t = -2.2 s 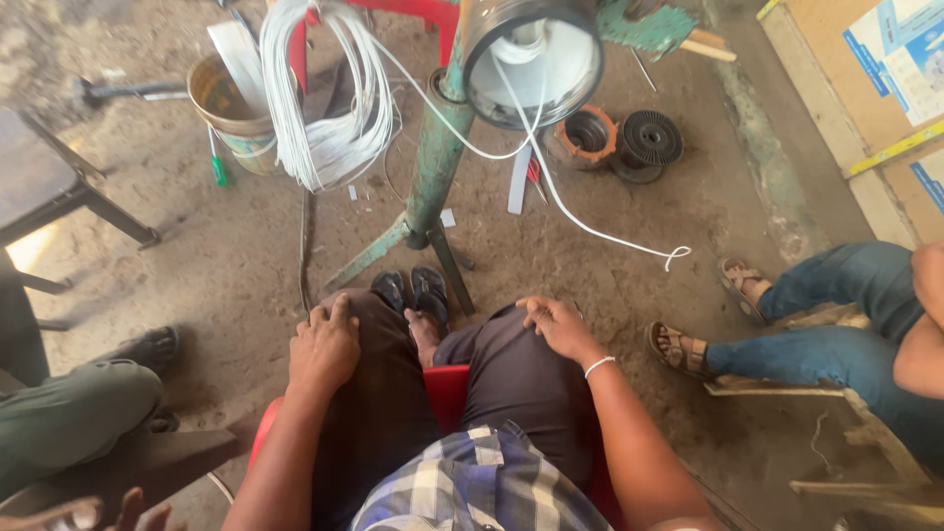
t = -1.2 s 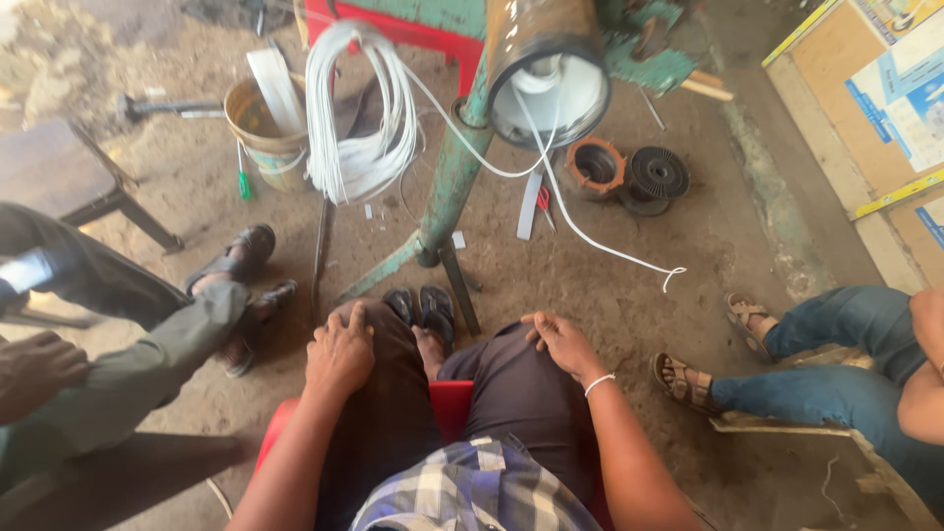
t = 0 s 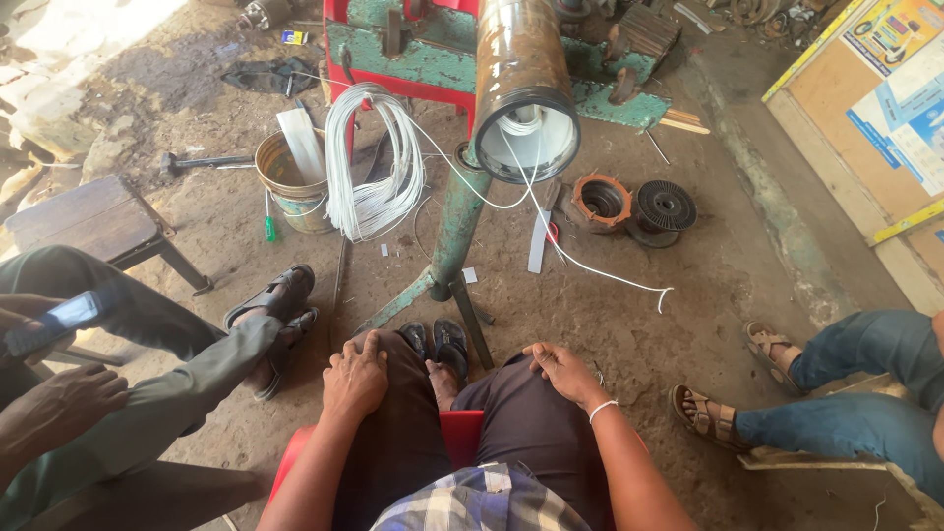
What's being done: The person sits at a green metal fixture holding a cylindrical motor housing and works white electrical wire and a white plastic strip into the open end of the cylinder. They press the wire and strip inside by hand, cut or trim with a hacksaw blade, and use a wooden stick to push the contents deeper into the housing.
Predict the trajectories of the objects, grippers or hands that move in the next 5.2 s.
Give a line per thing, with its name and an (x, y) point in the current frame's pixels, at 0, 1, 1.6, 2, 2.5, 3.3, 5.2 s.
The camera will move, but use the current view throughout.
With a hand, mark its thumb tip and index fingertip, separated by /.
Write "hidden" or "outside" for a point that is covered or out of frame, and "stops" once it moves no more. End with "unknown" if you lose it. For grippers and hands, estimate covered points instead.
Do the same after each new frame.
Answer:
rusty cylindrical motor housing: (521, 59) (521, 59) (521, 59) (521, 59) (525, 49) (540, 116) (540, 103)
green metal swivel fixture: (465, 71) (465, 71) (465, 71) (465, 71) (472, 71) (527, 95) (478, 87)
left hand: (386, 351)/(373, 329) (384, 351)/(372, 329) (397, 345)/(391, 317) (495, 183)/(447, 101) (517, 127)/(581, 64) (527, 129)/(549, 94) (432, 343)/(460, 299)

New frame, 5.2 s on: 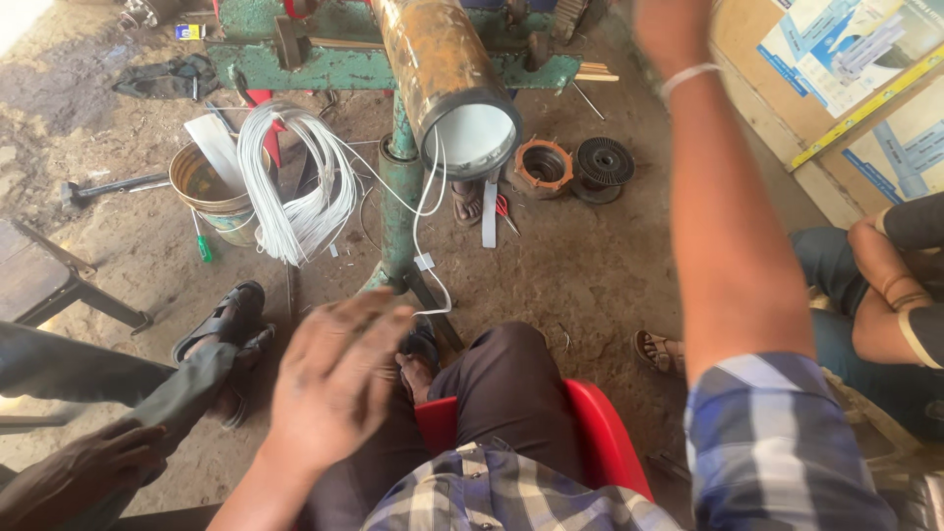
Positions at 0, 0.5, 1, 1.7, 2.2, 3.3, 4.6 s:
blue and white tape measure: hidden (642, 390) (584, 456) outside outside outside (518, 295)
left hand: (387, 353)/(406, 309) (628, 361)/(613, 303) (602, 379)/(592, 355) (480, 189)/(486, 204) (491, 184)/(503, 199) (485, 165)/(511, 164) (431, 384)/(432, 374)

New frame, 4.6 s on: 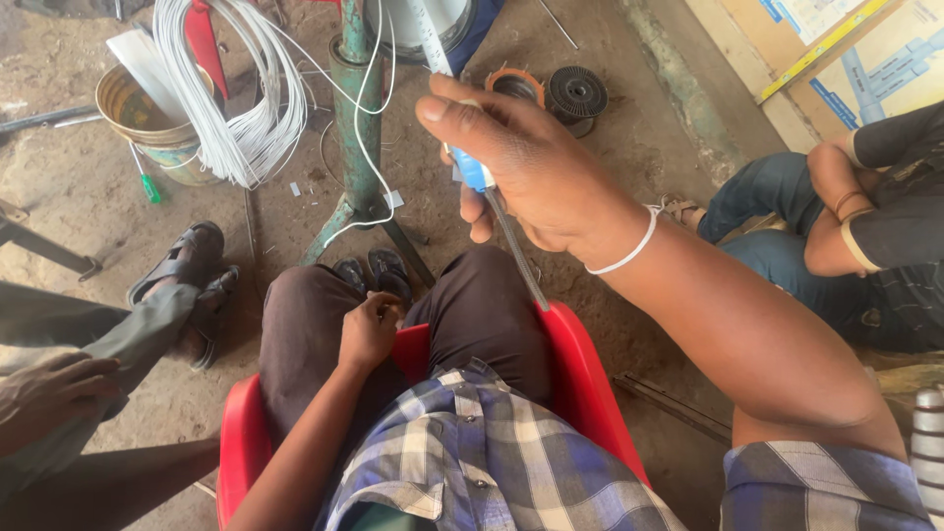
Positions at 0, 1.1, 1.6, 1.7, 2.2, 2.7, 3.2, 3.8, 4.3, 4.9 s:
blue and white tape measure: (472, 165) (483, 169) (499, 179) (507, 179) (500, 182) (512, 171) (500, 147) (496, 141) (506, 128) (520, 125)
left hand: (398, 301)/(400, 293) (403, 307)/(405, 302) (412, 300)/(415, 293) (424, 284)/(427, 275) (449, 95)/outside (430, 91)/outside (436, 87)/outside (437, 87)/outside (446, 86)/outside (463, 74)/outside
right hand: (437, 113)/(430, 89) (448, 117)/(437, 93) (462, 138)/(457, 104) (467, 144)/(462, 103) (468, 204)/(458, 138) (489, 162)/(467, 128) (478, 131)/(459, 98) (475, 125)/(459, 93) (485, 113)/(467, 83) (500, 113)/(479, 80)

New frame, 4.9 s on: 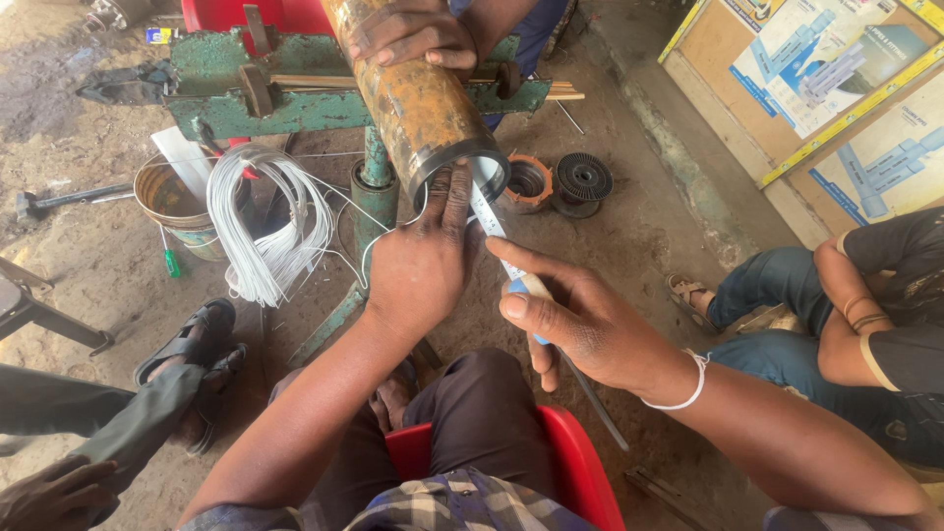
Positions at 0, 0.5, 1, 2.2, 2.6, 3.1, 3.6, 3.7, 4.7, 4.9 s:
blue and white tape measure: (531, 304) (535, 301) (533, 302) (521, 265) (519, 264) (524, 270) (527, 299) stops
left hand: (477, 231)/(456, 158) (479, 227)/(460, 159) (479, 229)/(458, 157) (477, 232)/(458, 156) (480, 226)/(456, 161) (482, 231)/(456, 180) (480, 236)/(458, 168) stops
right hand: (512, 305)/(492, 249) (504, 329)/(500, 247) (498, 332)/(501, 240) (494, 279)/(484, 226) (501, 282)/(490, 225) (502, 291)/(489, 232) (495, 328)/(501, 238) (489, 331)/(498, 239) stops

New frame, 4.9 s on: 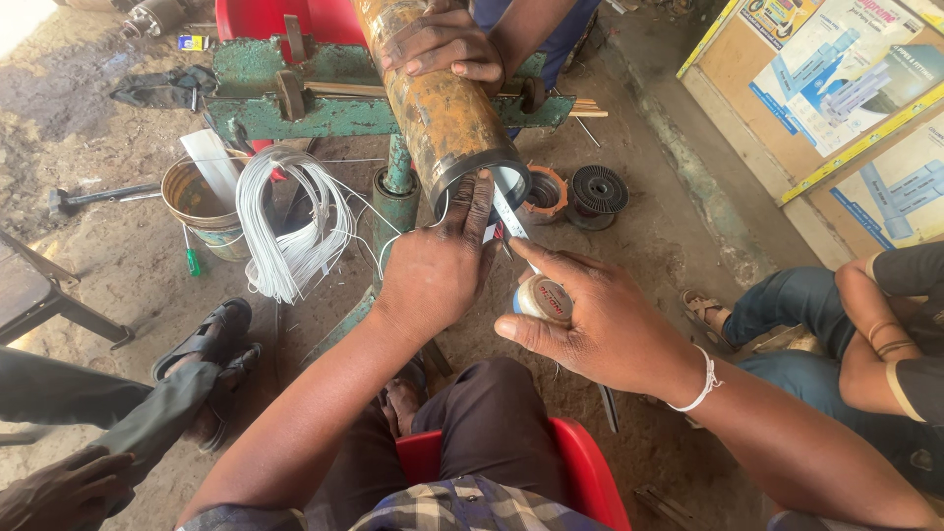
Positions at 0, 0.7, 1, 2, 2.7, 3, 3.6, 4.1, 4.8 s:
blue and white tape measure: (543, 301) (539, 304) (537, 303) (531, 289) (640, 467) (705, 252) (628, 75) hidden hidden
left hand: (492, 251)/(478, 170) (493, 253)/(477, 172) (492, 252)/(475, 174) (482, 271)/(481, 190) (492, 396)/(501, 375) (414, 414)/(419, 381) (359, 420)/(357, 389) (411, 309)/(415, 280) (394, 178)/(422, 170)
right hand: (503, 333)/(517, 239) (499, 335)/(514, 241) (502, 332)/(515, 244) (511, 309)/(508, 243) (648, 456)/(665, 388) (683, 271)/(728, 219) (610, 96)/(662, 52) (589, 117)/(619, 93) (490, 190)/(468, 114)

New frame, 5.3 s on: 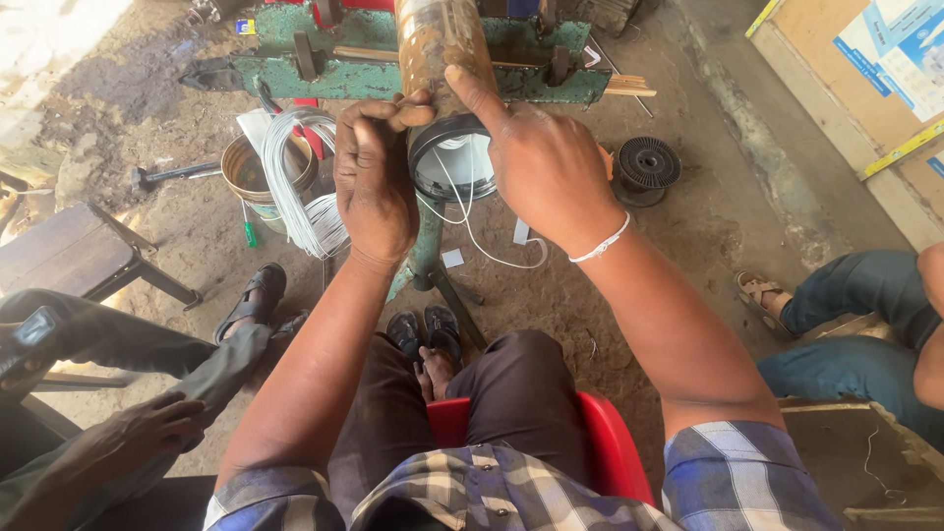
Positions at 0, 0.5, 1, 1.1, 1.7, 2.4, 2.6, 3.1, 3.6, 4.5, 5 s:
rusty cylindrical motor housing: (443, 56) (446, 56) (448, 73) (446, 74) (435, 79) (482, 77) (388, 75) (405, 43) (444, 45) (428, 48) (428, 48)
green metal swivel fixture: (391, 77) (391, 77) (435, 83) (436, 84) (434, 85) (388, 99) (390, 131) (413, 79) (405, 61) (385, 64) (385, 64)
coil of white wire: (307, 184) (307, 184) (337, 177) (339, 177) (334, 174) (346, 251) (406, 306) (496, 208) (458, 205) (479, 200) (479, 200)
long white plastic strip: hidden hidden hidden hidden hidden hidden hidden (348, 229) (514, 264) (452, 278) (456, 269)
left hand: (361, 126)/(389, 111) (283, 72)/(234, 32) (271, 42)/(257, 16) (273, 41)/(260, 16) (274, 36)/(257, 7) (353, 160)/(316, 118) (430, 258)/(424, 197) (385, 325)/(386, 305) (376, 320)/(380, 301) (433, 191)/(440, 155) (442, 193)/(448, 161)
right hand: (503, 143)/(462, 65) (513, 263)/(530, 204) outside/(582, 490) outside/(590, 494) outside/(613, 509) (515, 358)/(512, 343) (489, 259)/(502, 202) (552, 93)/(556, 94) (585, 59)/(588, 87) (570, 58)/(580, 89) (574, 58)/(584, 89)

